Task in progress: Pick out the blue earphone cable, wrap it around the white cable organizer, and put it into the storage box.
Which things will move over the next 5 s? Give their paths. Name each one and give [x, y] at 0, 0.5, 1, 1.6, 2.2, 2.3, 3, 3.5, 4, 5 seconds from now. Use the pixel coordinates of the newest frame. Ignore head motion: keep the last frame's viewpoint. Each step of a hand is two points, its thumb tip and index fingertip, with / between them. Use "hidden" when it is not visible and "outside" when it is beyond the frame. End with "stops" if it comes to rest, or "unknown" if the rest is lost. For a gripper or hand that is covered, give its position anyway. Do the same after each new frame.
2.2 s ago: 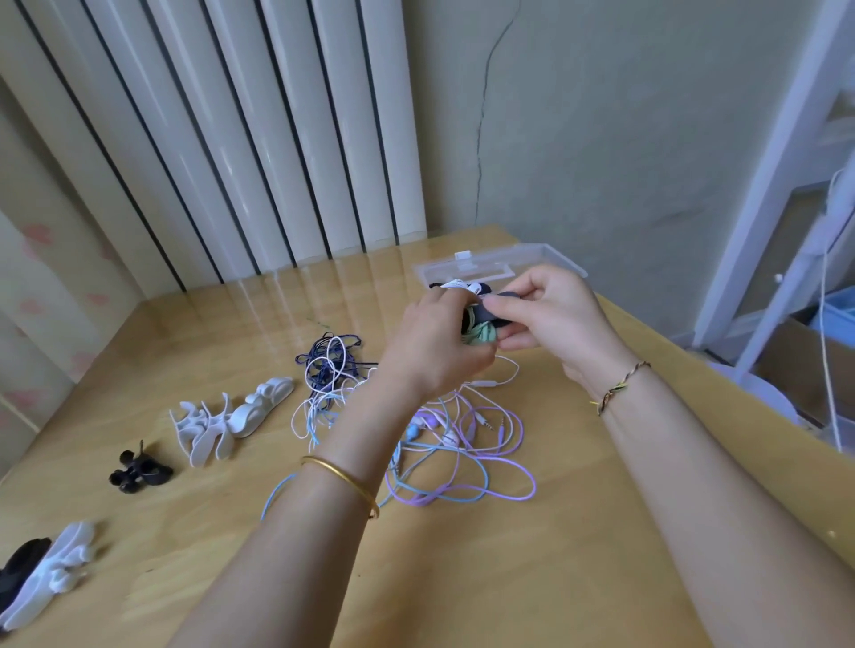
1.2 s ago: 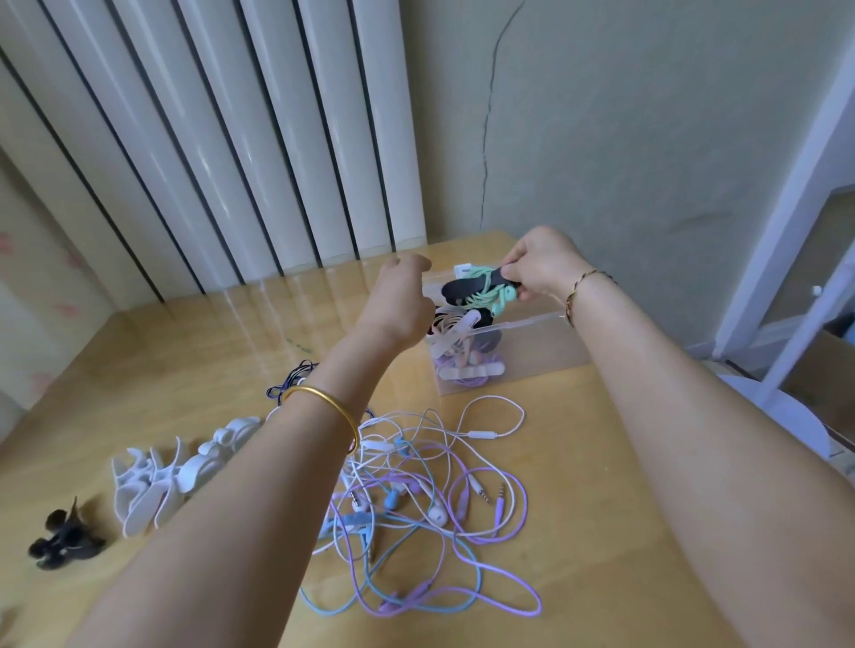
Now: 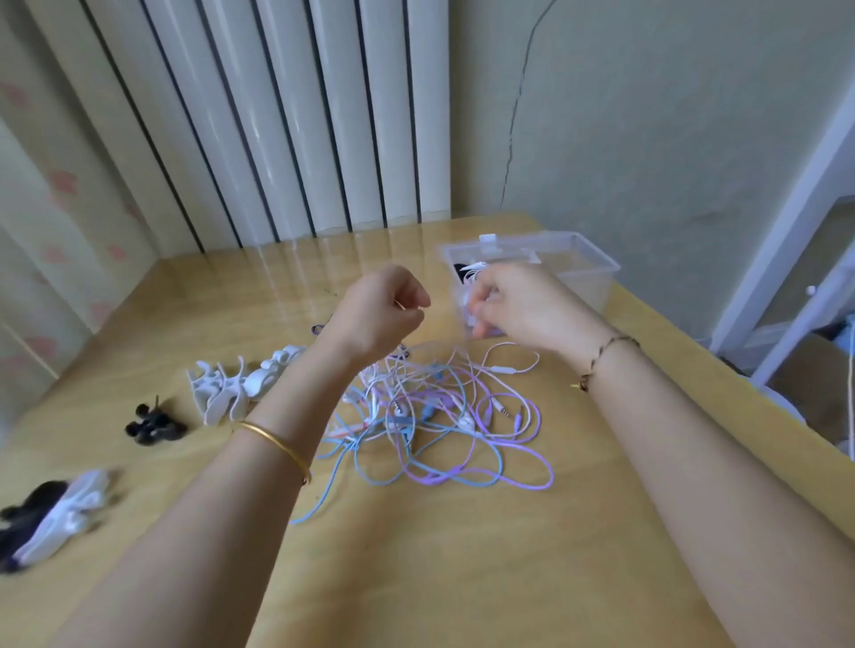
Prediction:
blue earphone cable: [407, 438] [421, 424] [424, 406] [454, 439] [423, 455] [417, 446] [430, 339] [475, 391] [439, 340] [414, 321]
tangle of white and purple earphones: [448, 408] [448, 408] [413, 394] [437, 398] [390, 415] [390, 413] [424, 396] [408, 385] [432, 414] [430, 397]
left hand: [412, 309]/[425, 301] [422, 367]/[430, 329] [354, 335]/[349, 329] [418, 420]/[416, 412] [382, 397]/[351, 411] [389, 393]/[355, 415] [375, 384]/[367, 384] [335, 329]/[341, 337] [412, 385]/[437, 374] [378, 355]/[375, 373]
right hand: [481, 304]/[471, 317] [447, 324]/[448, 338] [490, 287]/[480, 293] [516, 357]/[496, 366] [430, 429]/[420, 423] [427, 426]/[420, 415] [491, 210]/[500, 219] [537, 375]/[537, 386] [482, 263]/[477, 291] [493, 236]/[483, 228]

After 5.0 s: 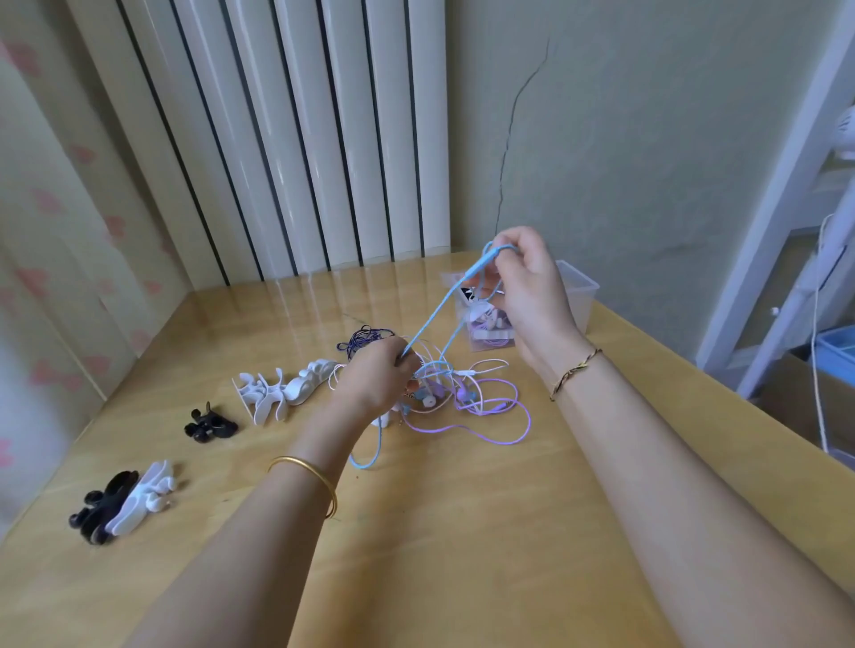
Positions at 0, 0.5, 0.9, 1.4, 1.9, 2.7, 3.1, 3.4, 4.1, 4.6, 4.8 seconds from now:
blue earphone cable: [448, 314] [448, 362] [476, 320] [459, 351] [501, 384] [486, 382] [491, 368] [483, 362] [503, 358] [501, 367] [527, 387]
tangle of white and purple earphones: [448, 394] [425, 395] [436, 397] [432, 398] [436, 400] [416, 394] [432, 393] [448, 398] [421, 400] [431, 418] [424, 403]
left hand: [407, 356]/[404, 371] [368, 341]/[381, 345] [426, 344]/[411, 355] [408, 366]/[419, 362] [421, 348]/[432, 358] [388, 333]/[398, 336] [375, 336]/[372, 357] [431, 394]/[411, 379] [373, 378]/[391, 369] [441, 378]/[450, 381] [395, 369]/[406, 365]
right hand: [500, 254]/[494, 248] [479, 394]/[504, 392] [540, 268]/[536, 271] [528, 331]/[531, 324] [541, 362]/[541, 352] [468, 345]/[465, 355] [494, 330]/[489, 340] [482, 304]/[475, 310] [536, 283]/[528, 285] [528, 265]/[522, 269] [528, 299]/[526, 304]

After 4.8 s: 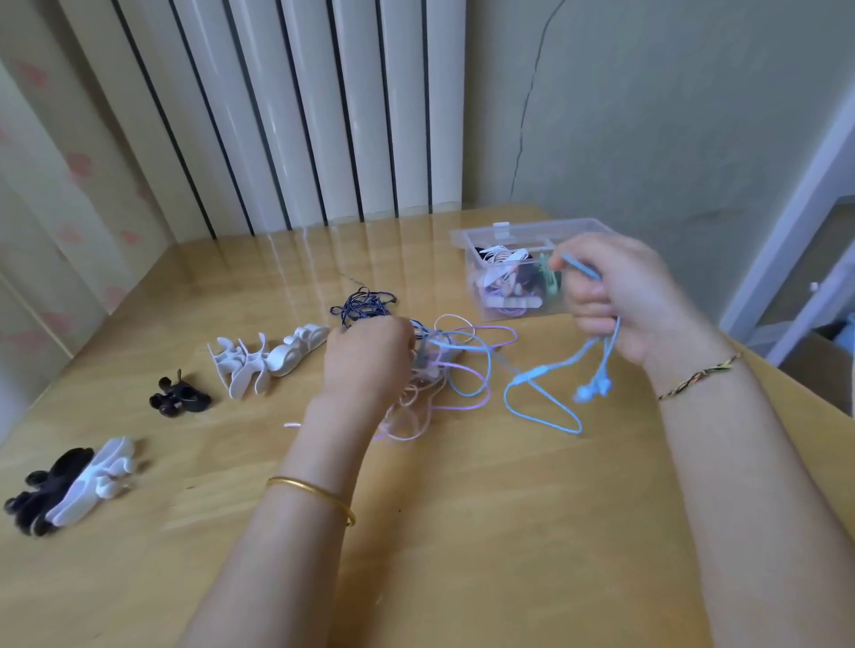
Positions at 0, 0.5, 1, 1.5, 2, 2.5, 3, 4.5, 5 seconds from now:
blue earphone cable: [554, 367] [532, 398] [552, 394] [515, 409] [514, 397] [534, 380] [529, 373] [570, 399] [575, 419]
tangle of white and purple earphones: [427, 381] [419, 386] [424, 380] [408, 384] [408, 384] [404, 387] [431, 382] stops
left hand: [394, 339]/[408, 335] [410, 342]/[405, 340] [409, 344]/[402, 349] [403, 312]/[408, 321] [415, 312]/[425, 315] [351, 301]/[362, 301] [422, 323]/[430, 277] [453, 256]/[468, 266] [443, 264]/[460, 266]
right hand: [562, 259]/[561, 265] [438, 332]/[466, 352] [511, 250]/[531, 277] [505, 295]/[530, 298] [466, 283]/[468, 309] [514, 276]/[519, 292] [512, 261]/[523, 275] [555, 340]/[564, 354] [525, 254]/[518, 287]

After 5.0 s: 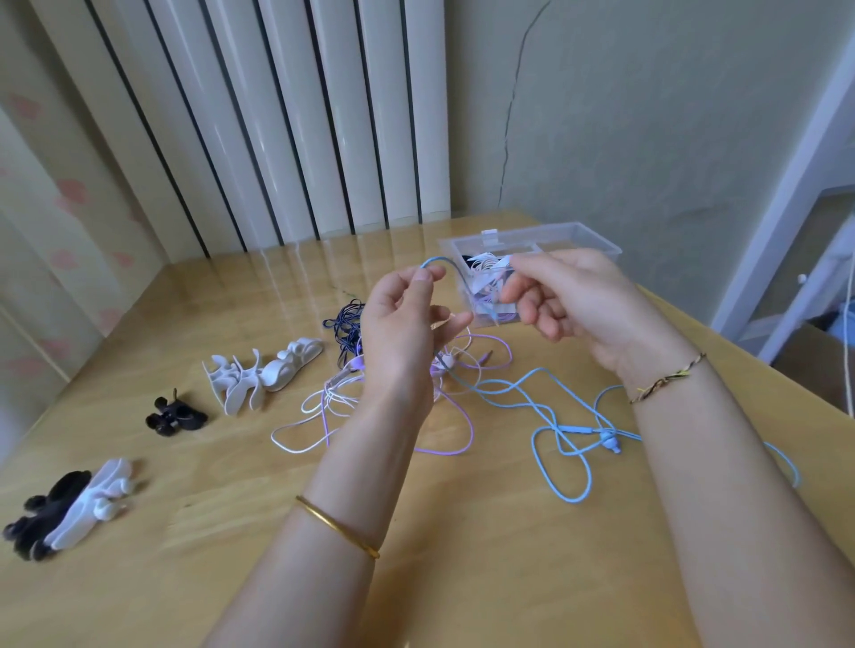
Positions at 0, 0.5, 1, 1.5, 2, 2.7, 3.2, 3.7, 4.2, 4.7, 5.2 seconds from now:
blue earphone cable: [561, 421] [560, 421] [557, 424] [550, 419] [554, 428] [548, 421] [545, 418] [519, 398] [517, 401] [525, 408] [532, 396]
left hand: [427, 275]/[443, 276] [471, 285]/[481, 291] [465, 303]/[489, 311] [433, 261]/[449, 244] [421, 280]/[426, 265] [448, 277]/[477, 268] [415, 288]/[429, 269] [461, 301]/[495, 305] [414, 274]/[425, 254] [446, 279]/[472, 289] [436, 279]/[458, 296]
right hand: [506, 262]/[500, 295] [504, 272]/[491, 298] [491, 280]/[503, 301] [461, 283]/[456, 305] [429, 316]/[437, 333] [473, 261]/[460, 278] [439, 313]/[439, 342] [488, 253]/[484, 275] [439, 316]/[438, 345] [473, 266]/[466, 290] [460, 282]/[456, 301]

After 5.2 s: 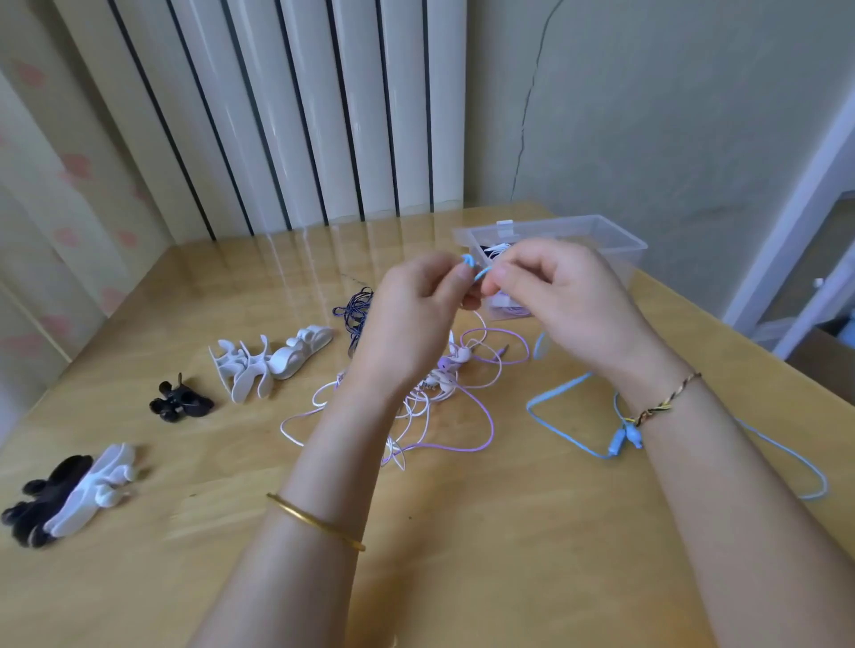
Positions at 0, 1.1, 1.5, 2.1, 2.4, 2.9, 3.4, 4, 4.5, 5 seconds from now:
blue earphone cable: [561, 394] [557, 374] [456, 302] [493, 289] [442, 271] [480, 298] [433, 262] [497, 289] [443, 262] [493, 292]
left hand: [461, 266]/[484, 286] [470, 278]/[482, 317] [428, 246]/[452, 239] [473, 279]/[497, 323] [425, 242]/[455, 234] [471, 262]/[500, 311] [423, 270]/[446, 235] [506, 290]/[526, 308] [428, 245]/[464, 231] [493, 317]/[516, 316]
right hand: [488, 271]/[483, 290] [491, 265]/[494, 274] [464, 325]/[459, 345] [506, 251]/[500, 269] [467, 304]/[453, 328] [497, 260]/[498, 275] [468, 300]/[462, 324] [512, 243]/[507, 253] [480, 297]/[474, 320] [503, 256]/[493, 269]

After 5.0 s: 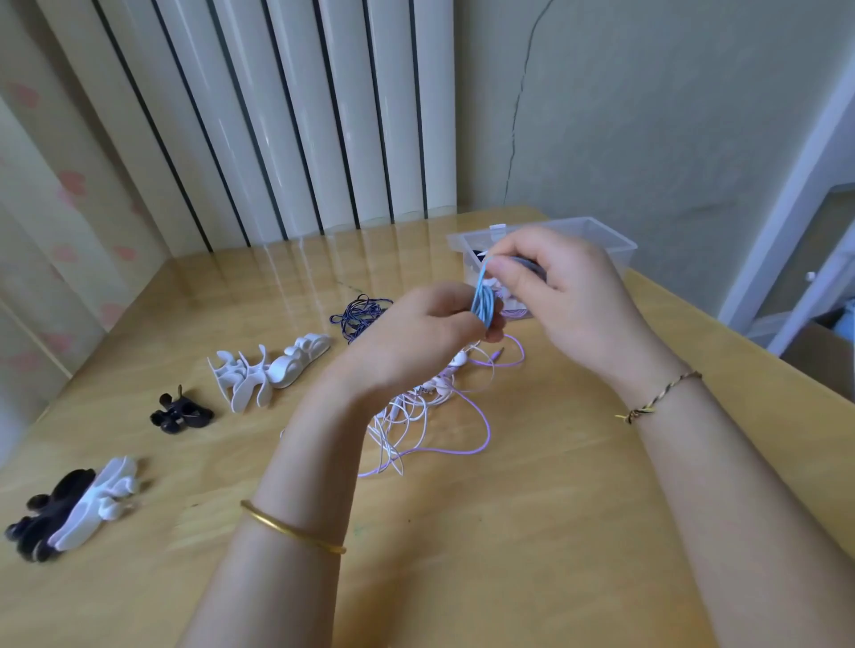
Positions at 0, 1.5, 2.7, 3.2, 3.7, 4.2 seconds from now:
blue earphone cable: [484, 297] [433, 296] [434, 297] [427, 299] [428, 310] [452, 323]
left hand: [485, 321]/[507, 319] [414, 254]/[426, 283] [404, 249]/[417, 286] [389, 243]/[407, 274] [398, 253]/[424, 276] [445, 289]/[439, 304]
right hand: [492, 261]/[483, 274] [447, 286]/[437, 292] [438, 302]/[423, 300] [427, 307]/[427, 306] [441, 308]/[442, 304] [455, 299]/[444, 291]

